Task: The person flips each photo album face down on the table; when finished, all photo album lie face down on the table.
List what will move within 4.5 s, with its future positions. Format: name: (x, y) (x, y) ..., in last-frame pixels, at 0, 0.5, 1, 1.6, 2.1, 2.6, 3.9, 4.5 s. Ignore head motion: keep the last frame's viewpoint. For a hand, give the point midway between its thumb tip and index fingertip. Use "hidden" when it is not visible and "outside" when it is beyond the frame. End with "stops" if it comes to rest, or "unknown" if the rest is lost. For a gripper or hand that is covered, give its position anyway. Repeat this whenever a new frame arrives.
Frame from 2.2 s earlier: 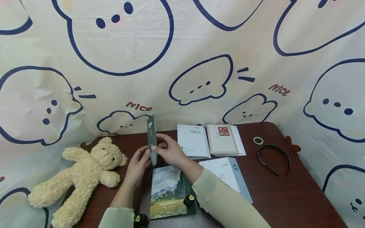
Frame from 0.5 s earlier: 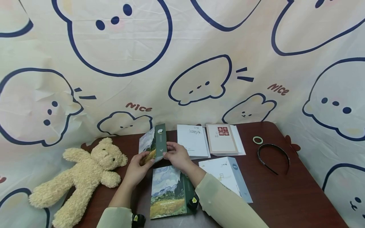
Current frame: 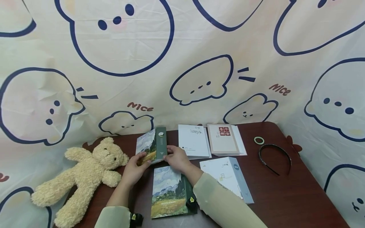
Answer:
white photo album: (194, 141) (194, 141) (194, 141) (194, 141) (194, 141) (194, 141) (191, 141) (186, 141)
left hand: (145, 156) (144, 157) (145, 157) (151, 154) (161, 152) (168, 151) (176, 151) (172, 152)
right hand: (161, 151) (161, 154) (162, 155) (165, 151) (174, 147) (185, 146) unknown

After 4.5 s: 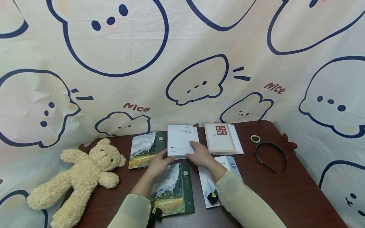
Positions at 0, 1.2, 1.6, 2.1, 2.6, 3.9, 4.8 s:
white photo album: (183, 141) (176, 138) (172, 138) (170, 138) (170, 137) (171, 136) (180, 136)
left hand: (169, 152) (162, 147) (160, 146) (160, 145) (161, 144) (165, 144) (174, 150)
right hand: (184, 148) (177, 147) (174, 147) (171, 147) (170, 147) (173, 139) (183, 138)

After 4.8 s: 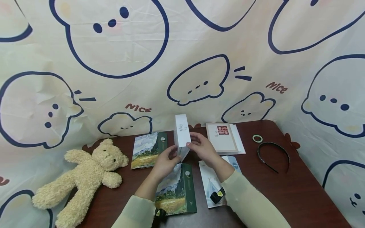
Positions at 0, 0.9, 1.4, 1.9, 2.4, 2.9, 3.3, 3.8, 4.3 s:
left hand: (176, 151) (178, 156) (177, 156) (175, 156) (173, 155) (173, 155) (177, 153) (185, 150) (195, 150)
right hand: (184, 139) (194, 141) (196, 143) (194, 146) (193, 148) (193, 149) (193, 148) (199, 146) (206, 147)

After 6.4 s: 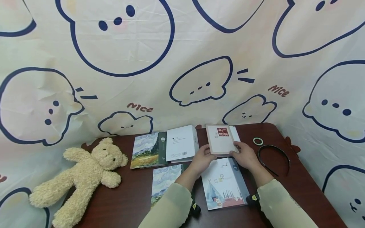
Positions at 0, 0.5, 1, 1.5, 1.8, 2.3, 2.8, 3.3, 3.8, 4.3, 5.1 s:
beige photo album with red characters: (221, 140) (221, 139) (220, 140) (218, 139) (217, 138) (214, 136) (211, 135) (208, 135) (206, 135) stops
left hand: (209, 150) (209, 149) (208, 149) (207, 148) (207, 147) (205, 145) (203, 144) stops
right hand: (230, 146) (229, 146) (227, 147) (223, 147) (222, 147) (219, 146) (216, 146) (213, 146) (209, 148) (207, 149) (206, 141)

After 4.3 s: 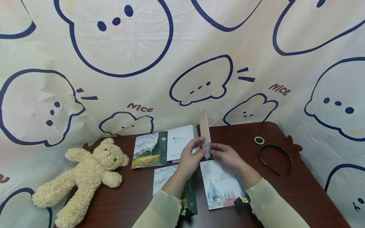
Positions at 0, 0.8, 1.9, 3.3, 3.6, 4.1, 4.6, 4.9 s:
beige photo album with red characters: (205, 134) (206, 134) (212, 134) (216, 137) (218, 137) stops
left hand: (202, 143) (200, 143) (206, 151) (209, 157) stops
right hand: (207, 148) (207, 141) (215, 137) (228, 140) (230, 140) (232, 144) stops

